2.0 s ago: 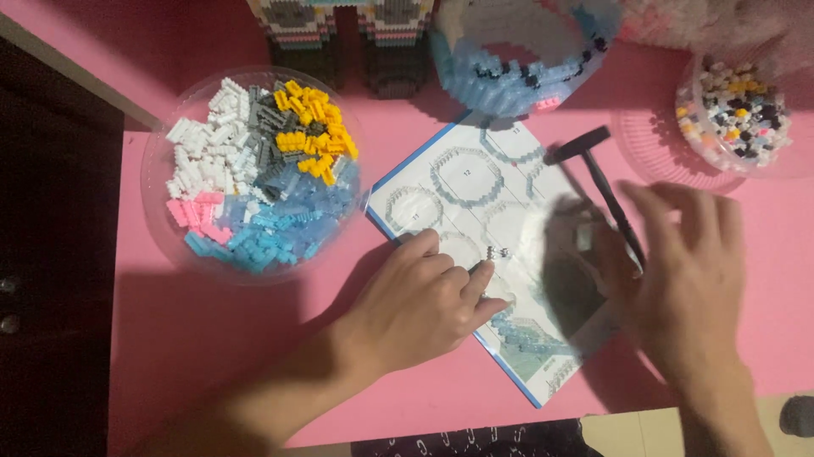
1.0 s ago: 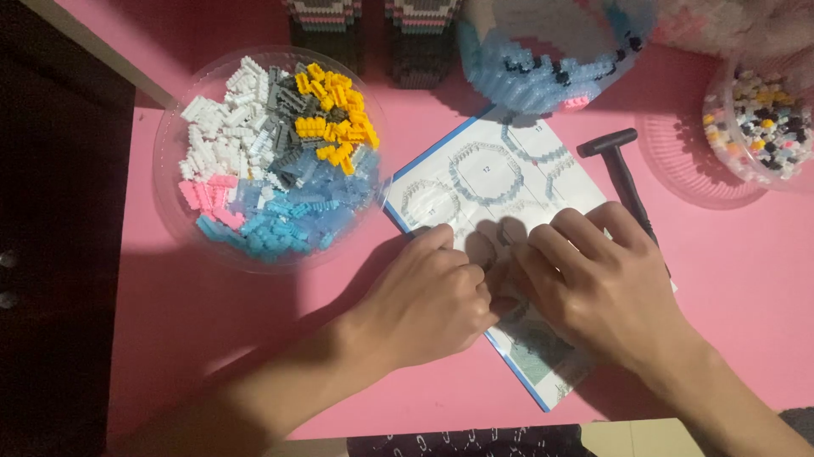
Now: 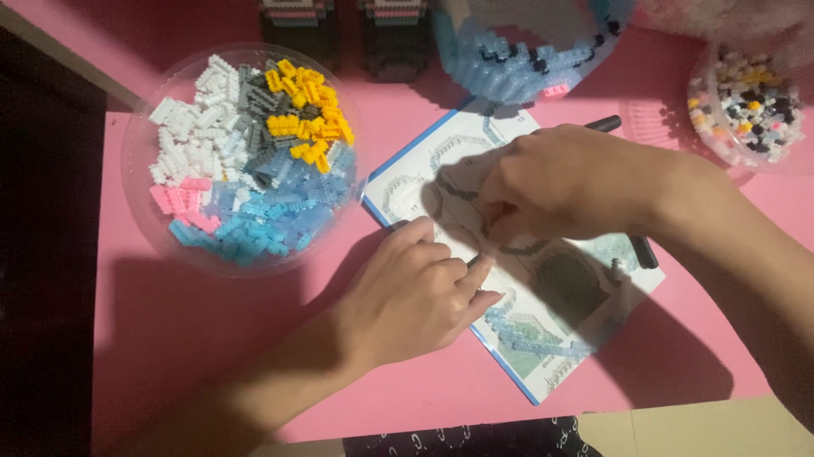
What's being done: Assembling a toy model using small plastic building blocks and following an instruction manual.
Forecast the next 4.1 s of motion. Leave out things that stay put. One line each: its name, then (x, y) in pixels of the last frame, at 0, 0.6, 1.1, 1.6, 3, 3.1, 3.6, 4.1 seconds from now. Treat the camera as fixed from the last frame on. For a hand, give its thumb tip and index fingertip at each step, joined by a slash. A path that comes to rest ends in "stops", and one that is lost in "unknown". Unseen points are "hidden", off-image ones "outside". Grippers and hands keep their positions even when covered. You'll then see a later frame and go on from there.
tiny white brick: hidden (544, 242) (505, 250) (504, 251) (491, 253) (491, 254) (488, 251) hidden
left hand: (498, 294)/(492, 255) (498, 291)/(508, 237) (498, 306)/(486, 237) (497, 306)/(484, 236) (491, 303)/(480, 242) (494, 300)/(479, 246) (491, 304)/(479, 244) (485, 300)/(453, 290)
right hand: (508, 237)/(520, 230) (560, 251)/(549, 230) (518, 262)/(510, 241) (518, 268)/(508, 245) (500, 274)/(494, 249) (500, 272)/(497, 252) (490, 269)/(497, 250) (500, 279)/(502, 262)

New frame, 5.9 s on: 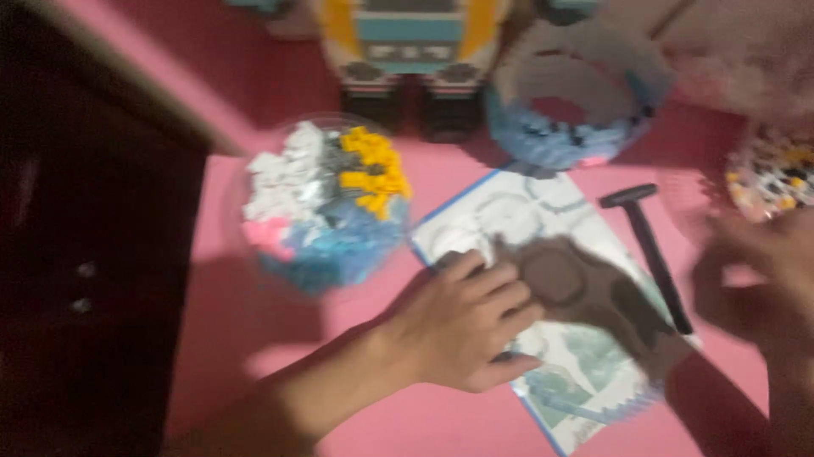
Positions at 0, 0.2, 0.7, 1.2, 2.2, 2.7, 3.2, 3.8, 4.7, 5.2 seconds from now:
small white brick: hidden hidden hidden hidden hidden hidden (678, 353) (558, 279) (545, 302) (543, 300)
left hand: (539, 361)/(525, 317) (534, 368)/(524, 340) (526, 381)/(541, 321) (541, 371)/(553, 307) (544, 380)/(553, 320) (546, 372)/(551, 304) (542, 360)/(522, 323) (531, 370)/(527, 320) (527, 346)/(524, 306) (527, 347)/(523, 309)
right hand: (638, 242)/(650, 245) (500, 267)/(485, 250) (299, 179)/(287, 159) (259, 183)/(255, 171) (287, 182)/(267, 164) (268, 204)/(262, 193) (683, 362)/(657, 341) (582, 310)/(575, 286) (563, 320)/(553, 296) (565, 323)/(551, 295)

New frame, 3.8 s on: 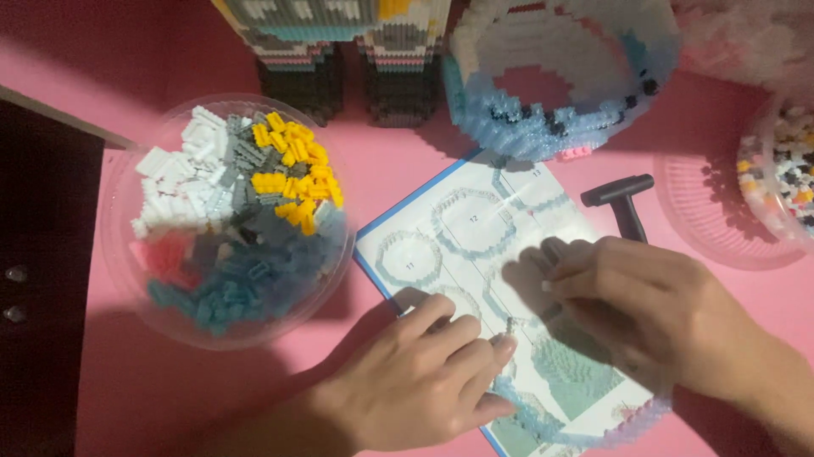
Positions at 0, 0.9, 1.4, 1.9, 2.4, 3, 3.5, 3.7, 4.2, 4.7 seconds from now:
small white brick: (548, 287) (534, 301) (531, 299) (524, 298) (514, 299) (510, 298) (509, 298) (508, 299) (511, 304) (525, 314)
left hand: (512, 400)/(509, 340) (510, 369)/(507, 322) (509, 370)/(506, 325) (510, 367)/(504, 322) (506, 368)/(503, 323) (503, 367)/(500, 320) (506, 366)/(502, 322) (503, 371)/(500, 322) (504, 379)/(509, 317) (509, 385)/(509, 307)
right hand: (575, 324)/(568, 297) (552, 332)/(542, 305) (555, 335)/(539, 303) (549, 336)/(540, 303) (543, 332)/(529, 303) (539, 332)/(526, 302) (538, 332)/(527, 301) (537, 331)/(528, 302) (534, 327)/(523, 300) (532, 327)/(531, 305)

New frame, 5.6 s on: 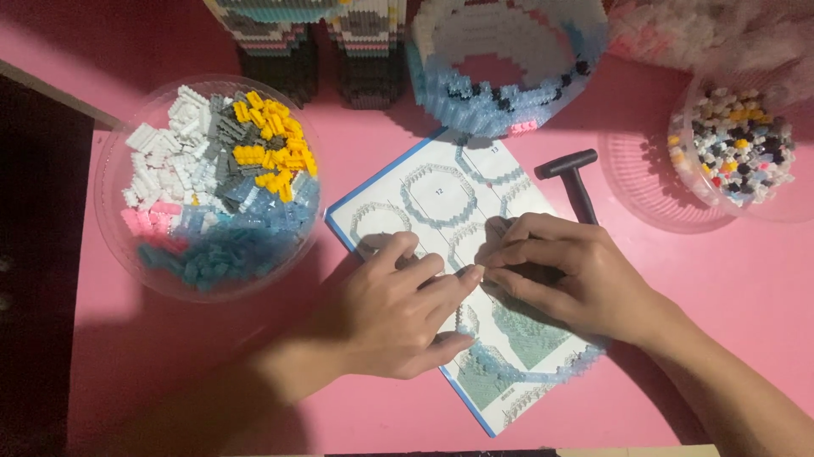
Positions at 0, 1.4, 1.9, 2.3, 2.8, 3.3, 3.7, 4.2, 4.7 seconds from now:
small black hammer: (581, 203) (581, 203) (583, 209) (654, 206) (548, 302) (550, 294) (710, 290) (729, 283) (710, 281)
left hand: (473, 337)/(478, 266) (475, 329)/(480, 264) (469, 330)/(470, 289) (471, 334)/(474, 288) (473, 334)/(471, 294) (470, 333)/(470, 290) (470, 329)/(477, 292) (454, 335)/(463, 286) (456, 310)/(470, 279)
right hand: (500, 288)/(488, 269) (498, 292)/(493, 268) (622, 287)/(620, 251) (718, 281)/(711, 262) (625, 375)/(619, 384) (622, 371)/(618, 375) (706, 371)/(685, 394) (757, 363)/(717, 374) (754, 360)/(715, 373)

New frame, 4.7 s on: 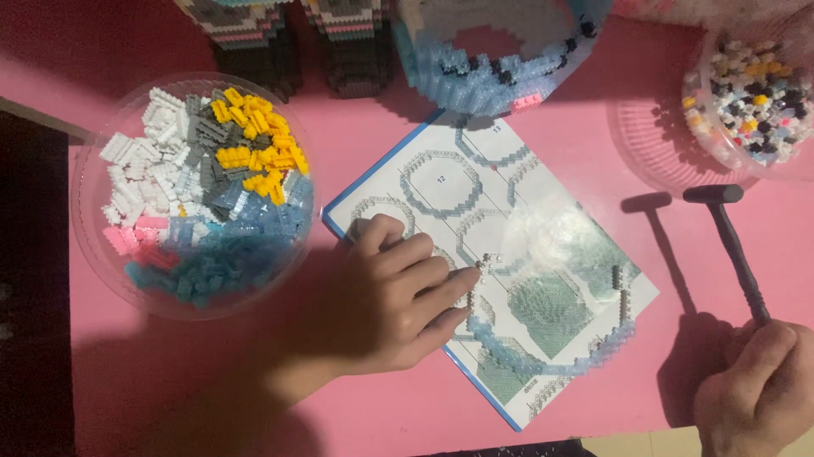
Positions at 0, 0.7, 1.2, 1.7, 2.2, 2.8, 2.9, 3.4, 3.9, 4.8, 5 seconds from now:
small black hammer: (733, 249) (721, 245) (722, 250) (715, 251) (712, 255) (709, 256) (708, 256) (703, 258) (686, 258) (676, 236) (676, 236)
left hand: (460, 303)/(472, 270) (482, 312)/(484, 256) (487, 309)/(489, 251) (486, 313)/(483, 257) (483, 315)/(486, 265) (481, 317)/(487, 268) (480, 318)/(490, 263) (476, 315)/(494, 258) (485, 348)/(491, 270) (462, 342)/(454, 332) (464, 345)/(450, 343)
right hand: (787, 330)/(744, 346) (774, 328)/(736, 344) (776, 334)/(736, 348) (731, 327)/(733, 350) (720, 324)/(732, 351) (760, 333)/(727, 354) (760, 335)/(727, 352) (739, 333)/(722, 352) (708, 315)/(725, 325) (138, 211)/(136, 179) (149, 215)/(112, 181)

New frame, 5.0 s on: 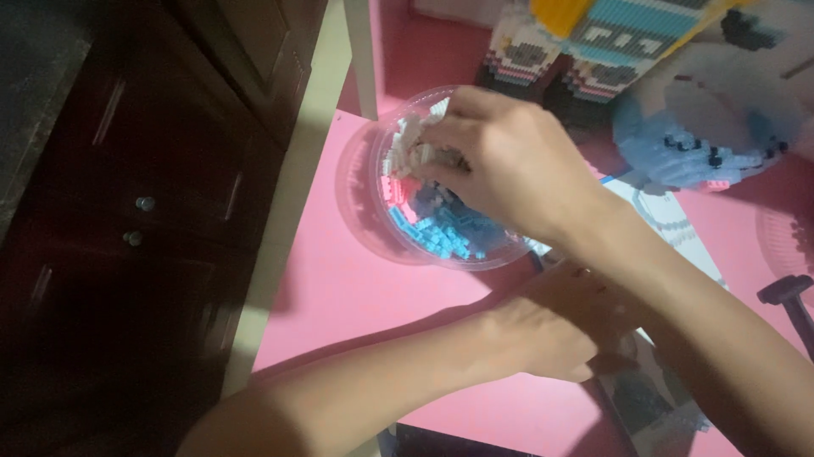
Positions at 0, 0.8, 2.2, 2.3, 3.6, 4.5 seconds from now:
small white brick: hidden (407, 170) (696, 299) (693, 303) (639, 314) (629, 296)
left hand: (572, 367)/(549, 366) (605, 364)/(611, 336) (629, 360)/(636, 304) (627, 359)/(636, 303) (626, 356)/(617, 297) (624, 361)/(623, 296)
right hand: (435, 168)/(428, 136) (429, 168)/(422, 149) (685, 314)/(706, 278) (681, 314)/(699, 296) (653, 342)/(651, 309) (649, 315)/(645, 300)

